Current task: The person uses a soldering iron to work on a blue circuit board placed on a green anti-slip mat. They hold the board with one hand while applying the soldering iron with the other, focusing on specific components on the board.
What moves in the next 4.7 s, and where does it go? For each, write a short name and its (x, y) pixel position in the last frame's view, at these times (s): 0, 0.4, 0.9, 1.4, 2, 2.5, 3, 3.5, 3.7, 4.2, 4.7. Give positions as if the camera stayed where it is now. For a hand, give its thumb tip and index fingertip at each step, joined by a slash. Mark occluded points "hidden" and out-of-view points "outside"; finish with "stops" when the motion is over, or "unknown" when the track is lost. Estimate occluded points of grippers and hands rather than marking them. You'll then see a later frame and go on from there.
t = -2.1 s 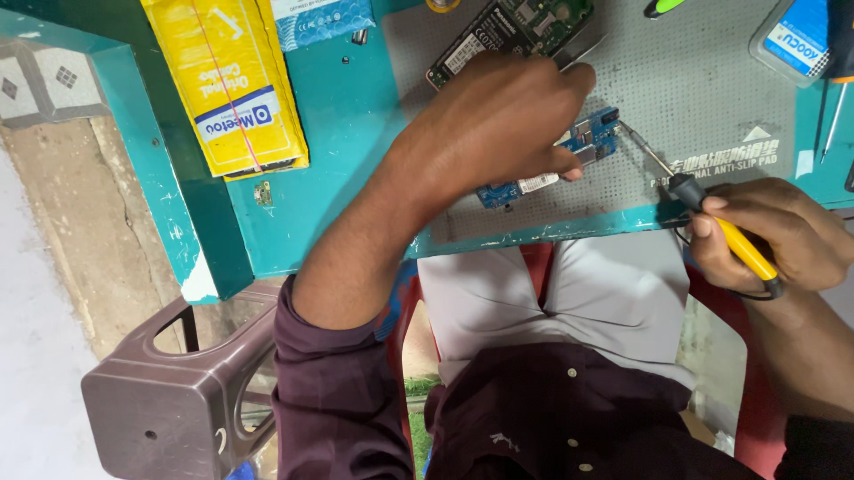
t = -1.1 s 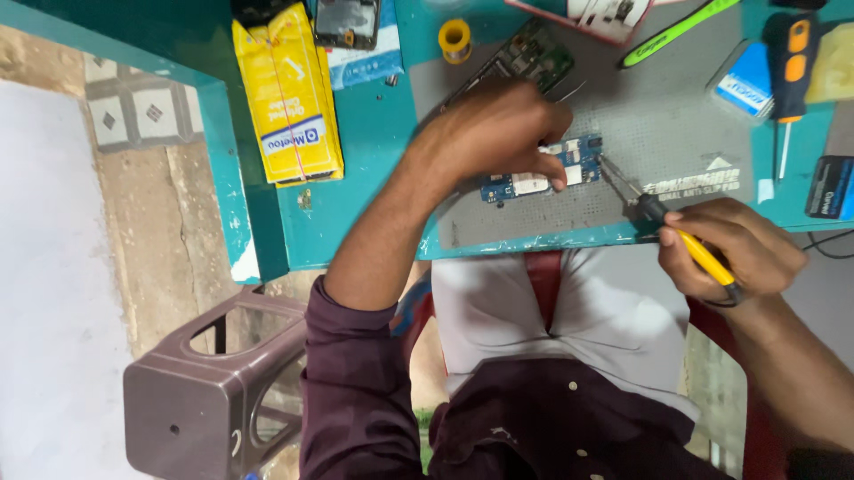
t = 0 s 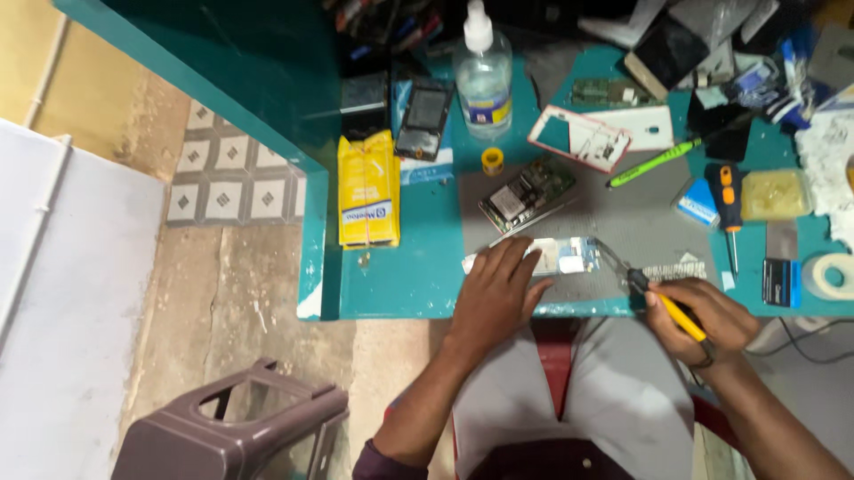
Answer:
left hand: (549, 286)/(534, 253) (551, 289)/(535, 261) (549, 294)/(533, 265) (551, 295)/(535, 264) (553, 295)/(538, 265) (555, 297)/(543, 269) stops
right hand: (651, 288)/(658, 282) (651, 292)/(660, 285) (646, 300)/(658, 295) (648, 305)/(658, 296) (651, 307)/(667, 301) stops

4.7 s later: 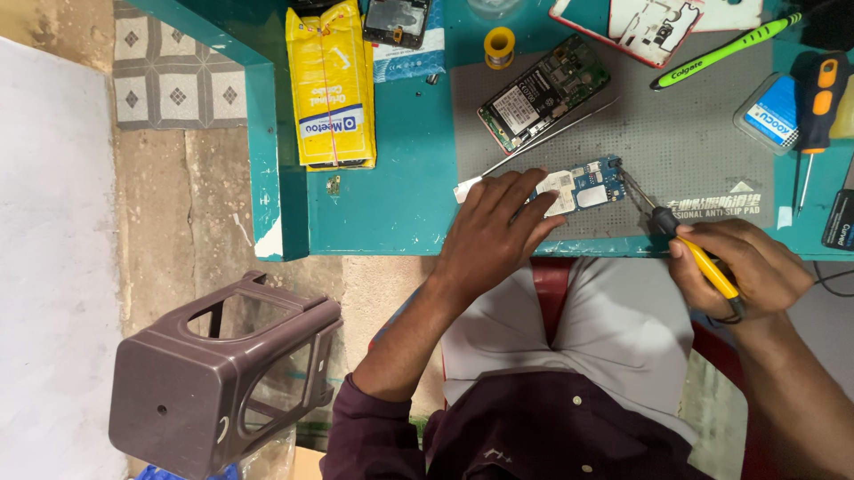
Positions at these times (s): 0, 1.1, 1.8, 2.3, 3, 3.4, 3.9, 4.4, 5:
yellow-handled soldering iron: (677, 233) (681, 242) (696, 253) (697, 255) stops
right hand: (673, 237)/(690, 229) (679, 241)/(698, 237) (689, 254)/(714, 252) (693, 257)/(716, 255) stops

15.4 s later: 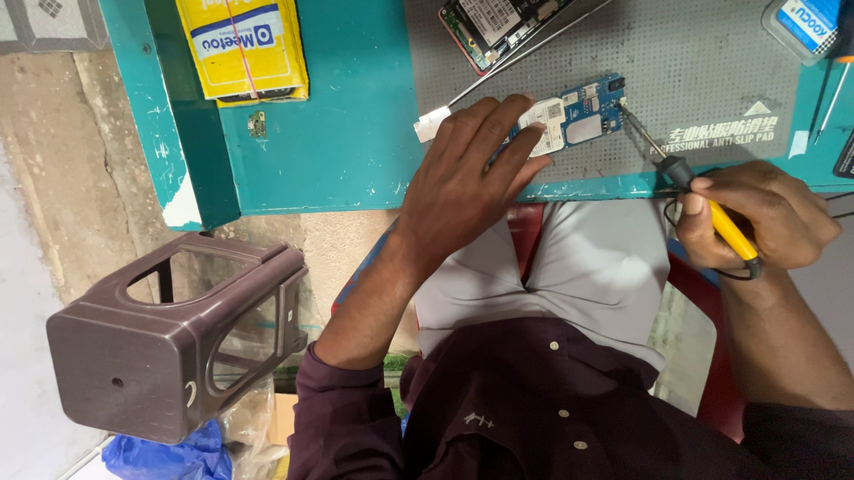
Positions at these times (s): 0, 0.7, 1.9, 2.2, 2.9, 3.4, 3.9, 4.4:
right hand: (678, 189)/(708, 185) (675, 190)/(701, 186) (667, 188)/(692, 179) (666, 185)/(691, 175) (668, 187)/(693, 177) (682, 192)/(707, 185) stops

